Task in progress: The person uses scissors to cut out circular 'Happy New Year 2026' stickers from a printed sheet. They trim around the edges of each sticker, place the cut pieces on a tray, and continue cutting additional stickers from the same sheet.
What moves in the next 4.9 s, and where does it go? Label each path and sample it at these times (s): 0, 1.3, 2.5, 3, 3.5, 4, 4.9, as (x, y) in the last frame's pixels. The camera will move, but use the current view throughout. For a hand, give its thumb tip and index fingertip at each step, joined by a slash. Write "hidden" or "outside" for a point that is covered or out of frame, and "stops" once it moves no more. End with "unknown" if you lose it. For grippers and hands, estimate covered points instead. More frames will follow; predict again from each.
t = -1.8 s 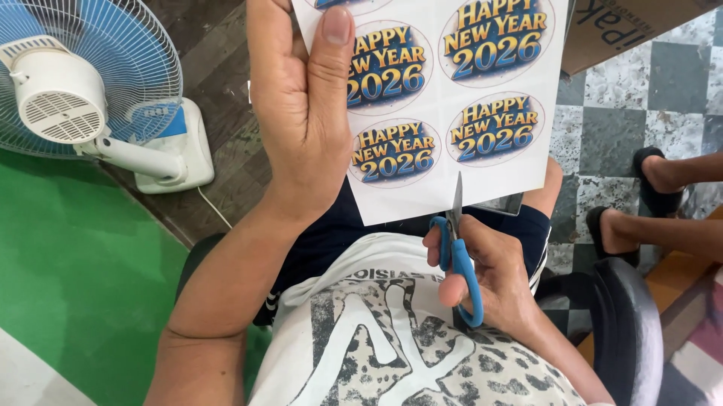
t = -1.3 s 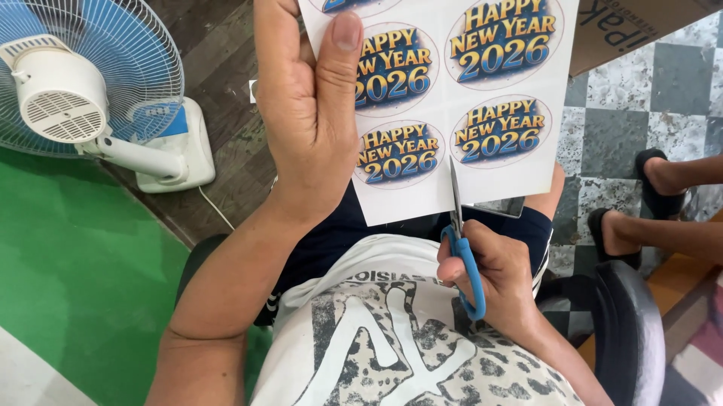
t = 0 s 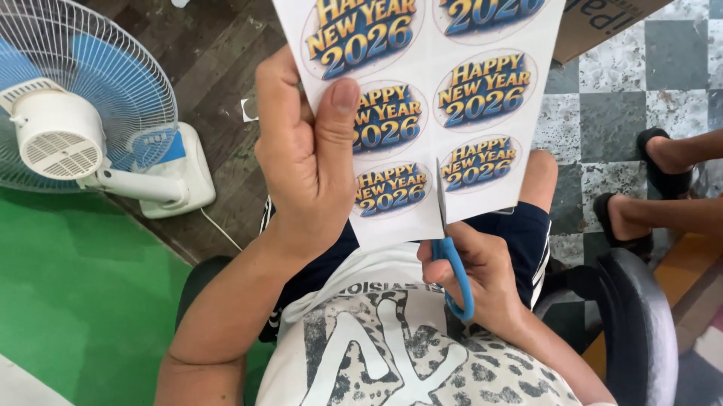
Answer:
blue-handled scissors: (447, 242) (459, 239) (463, 231) (458, 230) (455, 230) (467, 238) (480, 235)
New Year sticker sheet: (427, 107) (456, 117) (473, 94) (466, 90) (464, 97) (473, 115) (498, 118)
left hand: (339, 94)/(325, 47) (395, 108)/(374, 72) (399, 114)/(375, 68) (395, 115)/(374, 69) (395, 120)/(373, 72) (413, 124)/(401, 83) (424, 148)/(410, 130)
right hand: (435, 271)/(425, 261) (457, 274)/(431, 253) (458, 277)/(451, 258) (451, 267)/(441, 253) (452, 264)/(433, 251) (466, 270)/(477, 263) (473, 271)/(467, 251)

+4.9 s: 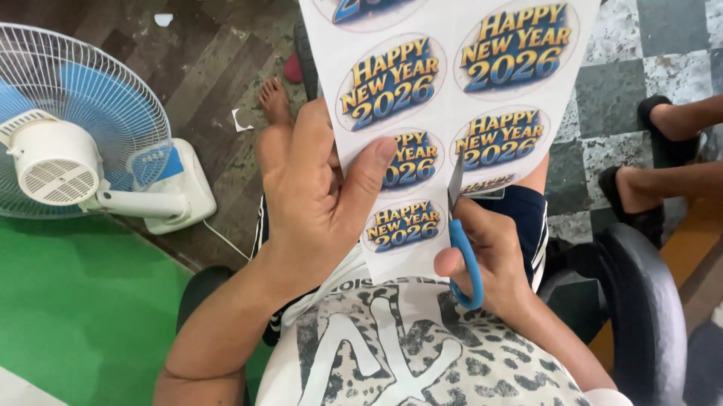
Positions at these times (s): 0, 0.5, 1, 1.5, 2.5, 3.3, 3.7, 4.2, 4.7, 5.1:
blue-handled scissors: (456, 226) (456, 219) (460, 209) (460, 205) (446, 211) (442, 206) (448, 201) (449, 200) (435, 210) (434, 214)
New Year sticker sheet: (448, 107) (446, 99) (458, 88) (453, 89) (411, 116) (408, 126) (426, 129) (425, 133) (394, 158) (391, 163)
left hand: (379, 145)/(364, 128) (377, 140)/(362, 107) (386, 148)/(369, 119) (388, 152)/(380, 109) (382, 129)/(374, 87) (383, 139)/(371, 90) (400, 156)/(390, 111) (403, 159)/(396, 113) (377, 135)/(369, 98) (369, 142)/(355, 102)
right hand: (447, 262)/(448, 242) (443, 253)/(432, 226) (448, 248)/(427, 198) (447, 243)/(438, 203) (429, 241)/(464, 234) (426, 238)/(456, 231) (435, 237)/(421, 188) (432, 235)/(431, 209) (421, 245)/(418, 215) (420, 249)/(442, 235)

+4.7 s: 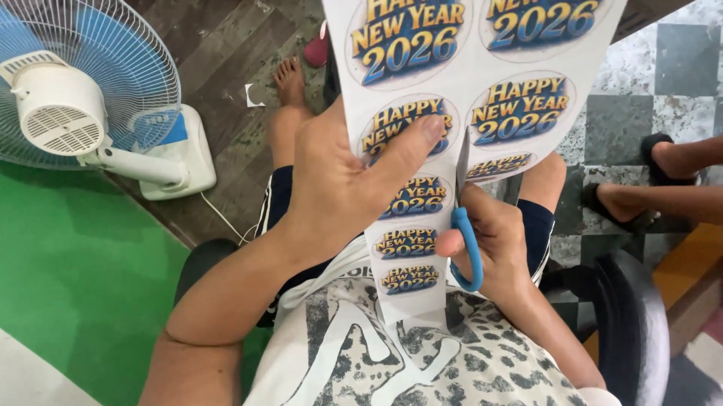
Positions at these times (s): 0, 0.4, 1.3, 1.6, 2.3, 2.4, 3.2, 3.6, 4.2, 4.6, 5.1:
blue-handled scissors: (461, 212) (460, 216) (461, 191) (459, 187) (457, 187) (446, 192) (440, 202) (435, 203) (438, 189) (448, 158) (456, 101)
New Year sticker sheet: (446, 152) (443, 157) (440, 142) (443, 137) (435, 142) (416, 143) (392, 179) (390, 187) (392, 201) (388, 211) (405, 178)
left hand: (434, 126)/(430, 87) (425, 132)/(416, 89) (423, 127)/(415, 75) (424, 130)/(417, 80) (420, 117)/(411, 78) (401, 99)/(396, 74) (394, 104)/(392, 92) (390, 111)/(390, 96) (396, 119)/(393, 103) (412, 113)/(409, 85) (435, 67)/(423, 67)
right hand: (446, 244)/(439, 215) (446, 248)/(461, 237) (449, 227)/(446, 203) (443, 221)/(453, 210) (437, 216)/(435, 187) (426, 220)/(440, 208) (424, 230)/(406, 174) (415, 237)/(430, 226) (420, 227)/(444, 220) (430, 182)/(422, 168) (446, 106)/(451, 140)

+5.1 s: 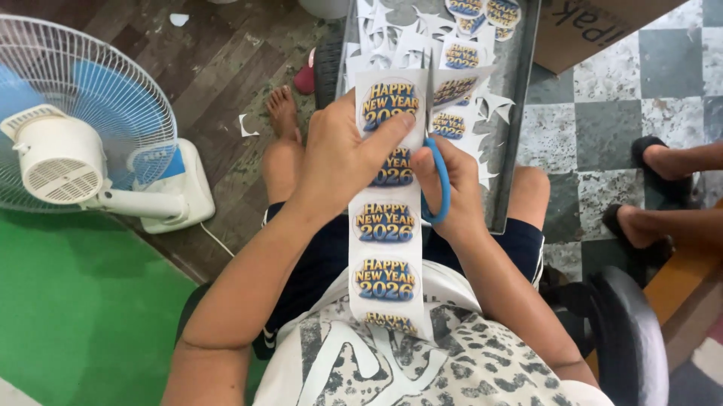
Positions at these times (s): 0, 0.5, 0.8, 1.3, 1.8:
blue-handled scissors: (430, 144) (443, 96) (523, 125) (543, 197) (541, 192)
New Year sticker sheet: (386, 220) (395, 174) (394, 168) (411, 153) (413, 128)
left hand: (406, 118)/(396, 114) (431, 53)/(416, 63) (440, 41)/(429, 44) (436, 252)/(483, 214) (438, 233)/(457, 203)
right hand: (419, 152)/(430, 179) (440, 91)/(432, 123) (524, 116)/(492, 146) (530, 196)/(546, 201) (526, 197)/(549, 199)

